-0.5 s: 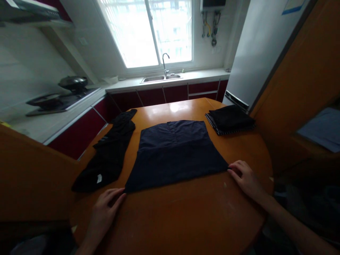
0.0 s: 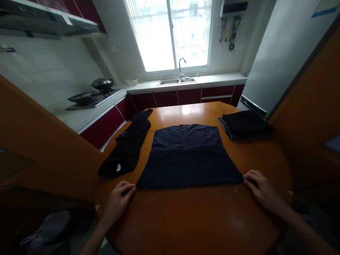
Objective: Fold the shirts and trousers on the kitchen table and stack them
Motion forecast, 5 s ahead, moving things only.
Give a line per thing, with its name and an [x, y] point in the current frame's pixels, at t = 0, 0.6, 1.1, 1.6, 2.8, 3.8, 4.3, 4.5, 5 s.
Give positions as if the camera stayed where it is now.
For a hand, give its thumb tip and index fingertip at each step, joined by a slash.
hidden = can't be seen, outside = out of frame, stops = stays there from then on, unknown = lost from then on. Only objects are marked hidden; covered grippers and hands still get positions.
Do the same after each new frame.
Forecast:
navy blue shirt: [187, 157] [188, 167] [188, 166] [189, 164] [189, 163] [189, 166] [189, 165] [188, 163] [188, 174]
left hand: [138, 188]/[136, 190] [148, 155]/[148, 153] [161, 158]/[161, 160] [162, 155]/[161, 158] [180, 168]/[180, 154] [160, 138]/[156, 136] [161, 135]/[159, 135] [157, 133]/[156, 132] [141, 173]/[145, 173]
right hand: [244, 180]/[243, 184] [218, 146]/[217, 145] [213, 153]/[215, 155] [212, 151]/[214, 152] [202, 165]/[202, 151] [209, 132]/[209, 129] [206, 131]/[209, 131] [208, 128]/[211, 129] [228, 169]/[224, 173]

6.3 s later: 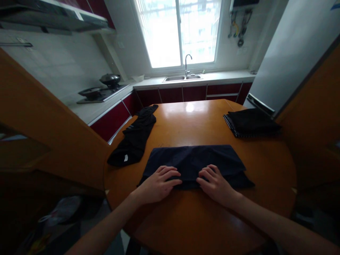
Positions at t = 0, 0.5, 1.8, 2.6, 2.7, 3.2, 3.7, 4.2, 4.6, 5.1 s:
left hand: [172, 184]/[182, 182] [186, 182]/[187, 184] [174, 180]/[177, 180] [155, 148]/[155, 149] [154, 148]/[155, 149] [155, 149]/[156, 146] [194, 161]/[196, 150] [164, 160]/[160, 150] [175, 179]/[178, 170] [177, 189]/[182, 190]
right hand: [201, 182]/[197, 183] [198, 180]/[198, 184] [218, 179]/[215, 183] [230, 146]/[231, 150] [231, 147]/[231, 151] [232, 148]/[233, 150] [194, 157]/[193, 147] [216, 158]/[222, 148] [214, 174]/[211, 168] [214, 190]/[212, 194]

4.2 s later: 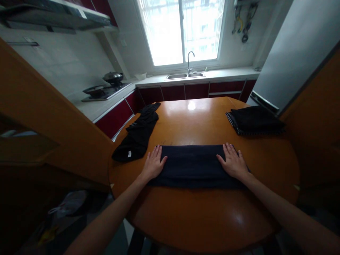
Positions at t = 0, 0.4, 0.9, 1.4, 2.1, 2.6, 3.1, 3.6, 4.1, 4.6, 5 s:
left hand: [166, 156]/[163, 147] [177, 175]/[181, 166] [179, 184]/[184, 185] [196, 156]/[199, 146] [196, 157]/[199, 147] [196, 157]/[198, 147] [196, 157]/[198, 147] [197, 158]/[198, 147] [213, 187]/[218, 169] [209, 198]/[216, 180] [189, 212]/[202, 196]
right hand: [218, 156]/[224, 145] [216, 171]/[213, 165] [216, 186]/[214, 190] [198, 155]/[195, 145] [198, 155]/[196, 145] [198, 157]/[197, 146] [199, 155]/[200, 145] [225, 152]/[231, 144] [215, 157]/[213, 146] [215, 159]/[217, 149] [215, 159]/[218, 148]

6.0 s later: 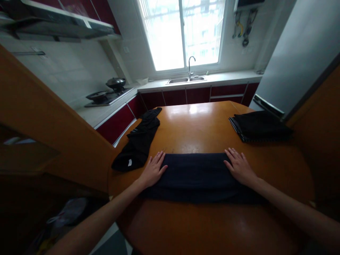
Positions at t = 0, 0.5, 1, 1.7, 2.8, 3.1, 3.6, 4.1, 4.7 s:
navy blue shirt: [197, 177] [197, 177] [197, 177] [200, 176] [197, 147] [197, 151] stops
left hand: [167, 166]/[167, 154] [177, 214]/[190, 197] [174, 152]/[174, 149] [171, 159]/[167, 158] [166, 162]/[169, 162] [182, 155]/[182, 153] [199, 144]/[197, 137] [170, 143]/[167, 138] [197, 169]/[203, 158]
right hand: [225, 162]/[224, 152] [228, 209]/[214, 190] [223, 151]/[219, 148] [227, 158]/[225, 157] [233, 159]/[230, 161] [217, 151]/[216, 151] [201, 143]/[204, 136] [222, 144]/[227, 137] [202, 165]/[200, 154]

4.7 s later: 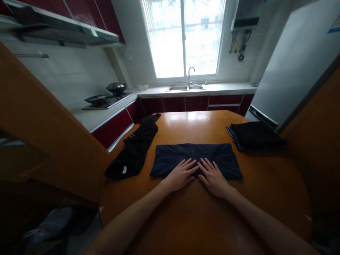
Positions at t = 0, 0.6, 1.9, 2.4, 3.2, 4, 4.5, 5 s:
navy blue shirt: [195, 160] [195, 160] [195, 160] [195, 160] [194, 161] [193, 145] [187, 157] [188, 164]
left hand: [194, 179]/[200, 167] [197, 172]/[201, 173] [207, 163]/[206, 154] [188, 151]/[188, 144] [168, 149]/[168, 149] [166, 139]/[164, 138] [153, 164]/[159, 162] [152, 165]/[155, 162]
right hand: [199, 174]/[197, 163] [234, 161]/[233, 162] [212, 160]/[214, 152] [224, 154]/[227, 147] [223, 153]/[222, 150] [222, 137]/[221, 135] [223, 164]/[219, 164] [239, 160]/[235, 158]

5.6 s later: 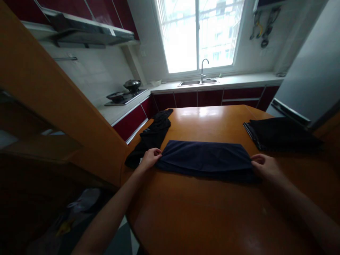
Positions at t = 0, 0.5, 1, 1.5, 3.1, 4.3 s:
navy blue shirt: [205, 159] [205, 159] [205, 159] [205, 159] [207, 158] [193, 160]
left hand: [162, 155]/[162, 154] [205, 152]/[206, 145] [206, 148]/[206, 140] [207, 150]/[205, 141] [201, 141]/[204, 137] [182, 153]/[181, 146]
right hand: [252, 163]/[250, 161] [212, 154]/[211, 145] [208, 148]/[208, 140] [239, 151]/[244, 146] [206, 139]/[205, 134] [204, 140]/[203, 143]

